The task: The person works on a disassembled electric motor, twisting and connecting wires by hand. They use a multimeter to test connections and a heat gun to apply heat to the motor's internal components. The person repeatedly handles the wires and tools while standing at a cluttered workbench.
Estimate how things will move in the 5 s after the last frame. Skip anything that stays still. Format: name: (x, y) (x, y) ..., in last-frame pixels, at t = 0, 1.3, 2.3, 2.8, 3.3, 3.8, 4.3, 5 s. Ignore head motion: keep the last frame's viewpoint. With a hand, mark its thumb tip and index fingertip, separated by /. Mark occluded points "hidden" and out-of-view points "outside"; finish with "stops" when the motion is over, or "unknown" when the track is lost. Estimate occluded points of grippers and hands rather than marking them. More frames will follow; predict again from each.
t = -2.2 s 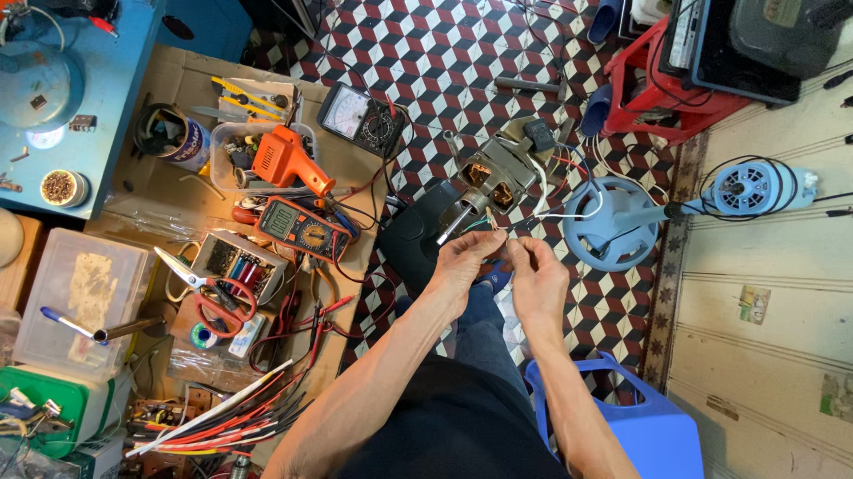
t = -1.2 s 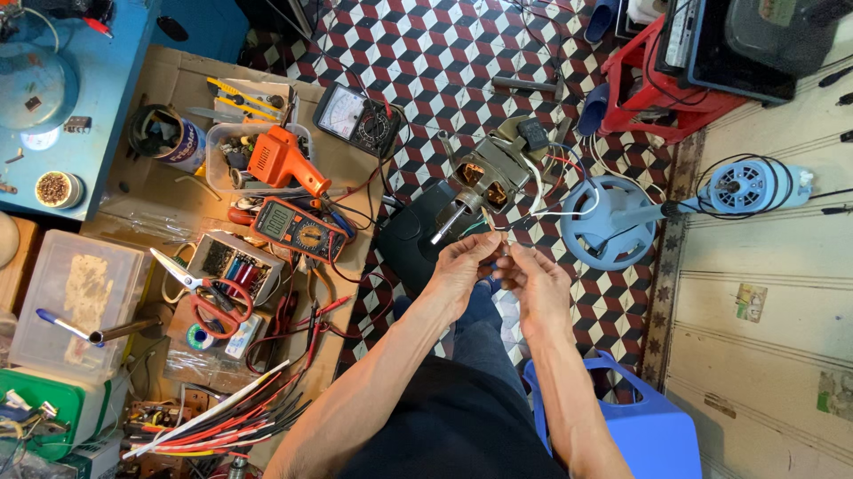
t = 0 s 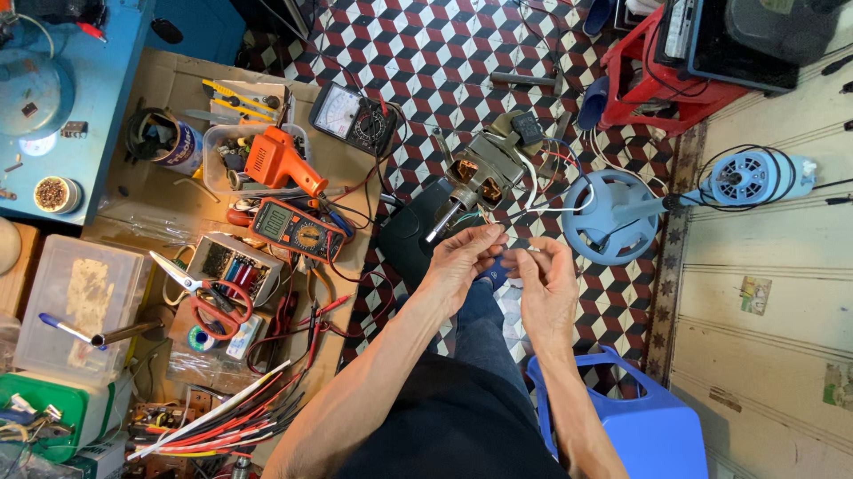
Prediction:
bunch of thin motor lead wires: (503, 230) (501, 232) (493, 223) (490, 220) (491, 224) (490, 221) (488, 221) (500, 226)
left hand: (493, 229)/(497, 232) (489, 227)/(494, 228) (485, 228)/(488, 234) (482, 219)/(487, 233) (483, 221)/(477, 232) (483, 222)/(489, 228) (481, 223)/(488, 226) (491, 229)/(500, 233)
right hand: (523, 254)/(527, 243) (516, 245)/(512, 242) (496, 237)/(501, 231) (494, 240)/(498, 236) (489, 242)/(495, 236) (493, 240)/(495, 239) (489, 237)/(493, 233) (505, 242)/(507, 239)

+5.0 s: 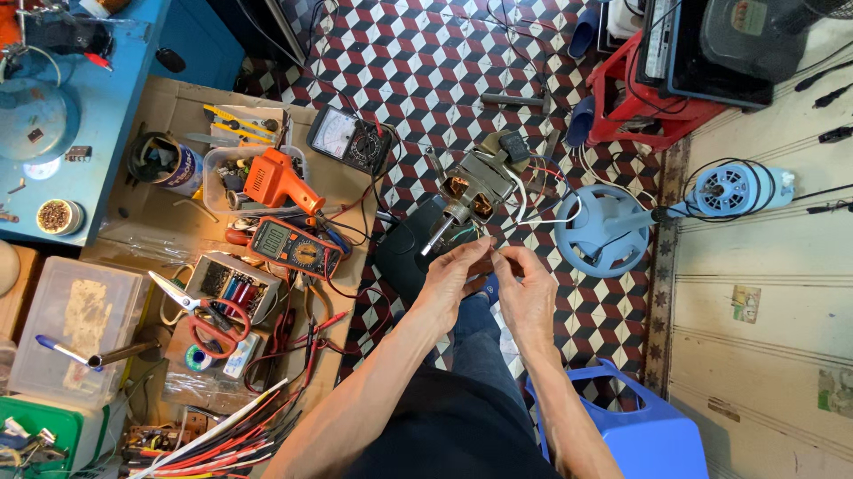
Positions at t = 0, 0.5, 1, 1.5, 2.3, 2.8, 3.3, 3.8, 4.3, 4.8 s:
bunch of thin motor lead wires: (490, 241) (483, 240) (476, 236) (482, 237) (488, 241) (503, 239) (503, 238) (504, 239) (504, 233) (507, 225)
left hand: (482, 244)/(491, 248) (477, 248)/(484, 250) (469, 244)/(468, 238) (480, 230)/(479, 231) (483, 242)/(484, 251) (492, 256)/(498, 237) (490, 247)/(492, 238) (487, 252)/(488, 242) (486, 239)/(486, 229) (491, 227)/(490, 217)
right hand: (496, 257)/(498, 254) (491, 264)/(494, 258) (484, 266)/(486, 259) (488, 260)/(493, 255) (493, 255)/(498, 253) (506, 255)/(506, 252) (519, 246)/(513, 243) (517, 242)/(515, 237) (514, 242)/(507, 240) (514, 234)/(507, 229)

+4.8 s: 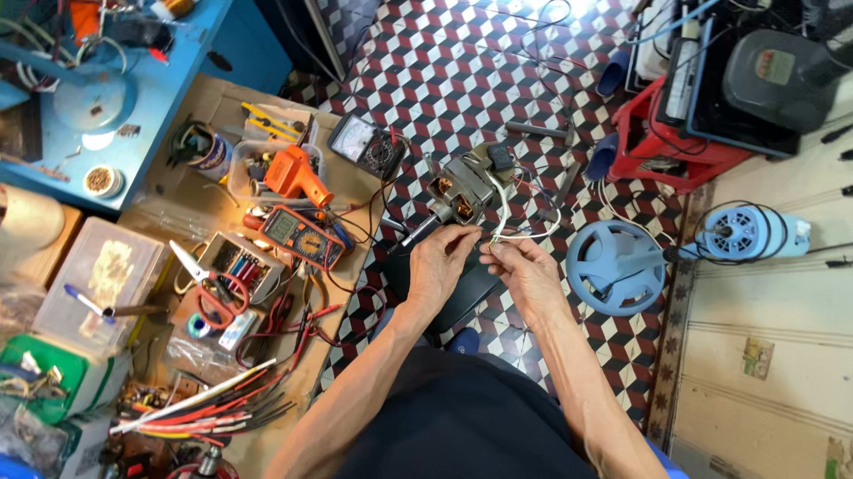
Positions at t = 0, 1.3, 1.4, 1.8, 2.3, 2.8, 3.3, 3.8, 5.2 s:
right hand: (497, 248)/(492, 243) (508, 235)/(512, 229) (509, 234)/(510, 226) (510, 235)/(511, 226) (507, 237)/(511, 234) (497, 234)/(496, 227) (495, 237)/(495, 230) (493, 232)/(493, 225) (503, 229)/(506, 226)

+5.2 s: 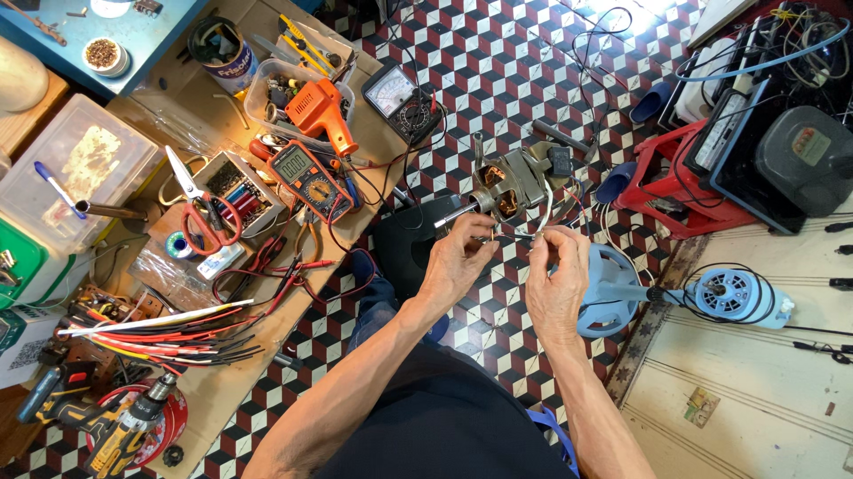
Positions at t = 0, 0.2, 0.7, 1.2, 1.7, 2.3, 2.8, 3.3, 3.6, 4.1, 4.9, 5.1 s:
left hand: (494, 246)/(491, 222) (503, 243)/(505, 229) (512, 237)/(514, 227) (510, 230)/(510, 235) (508, 236)/(513, 230) (506, 231)/(507, 231) stops
right hand: (539, 239)/(541, 237) (539, 244)/(542, 239) (538, 245)/(542, 239) (527, 244)/(531, 233) (526, 240)/(526, 232) (525, 239)/(526, 230) (523, 237)/(522, 231) (524, 235)/(523, 229) stops

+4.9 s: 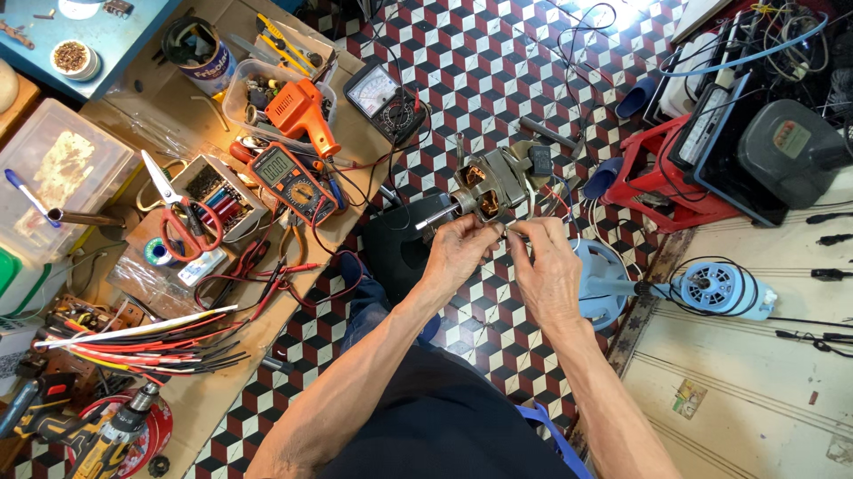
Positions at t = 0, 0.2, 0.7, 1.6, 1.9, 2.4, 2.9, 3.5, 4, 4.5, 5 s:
left hand: (499, 228)/(500, 233) (499, 228)/(499, 234) (496, 235)/(497, 233) (492, 242)/(489, 229) (493, 243)/(491, 231) (495, 241)/(489, 222) (498, 245)/(492, 232) (494, 242)/(492, 231) (494, 241)/(489, 229) (493, 242)/(487, 230) (500, 244)/(494, 235)

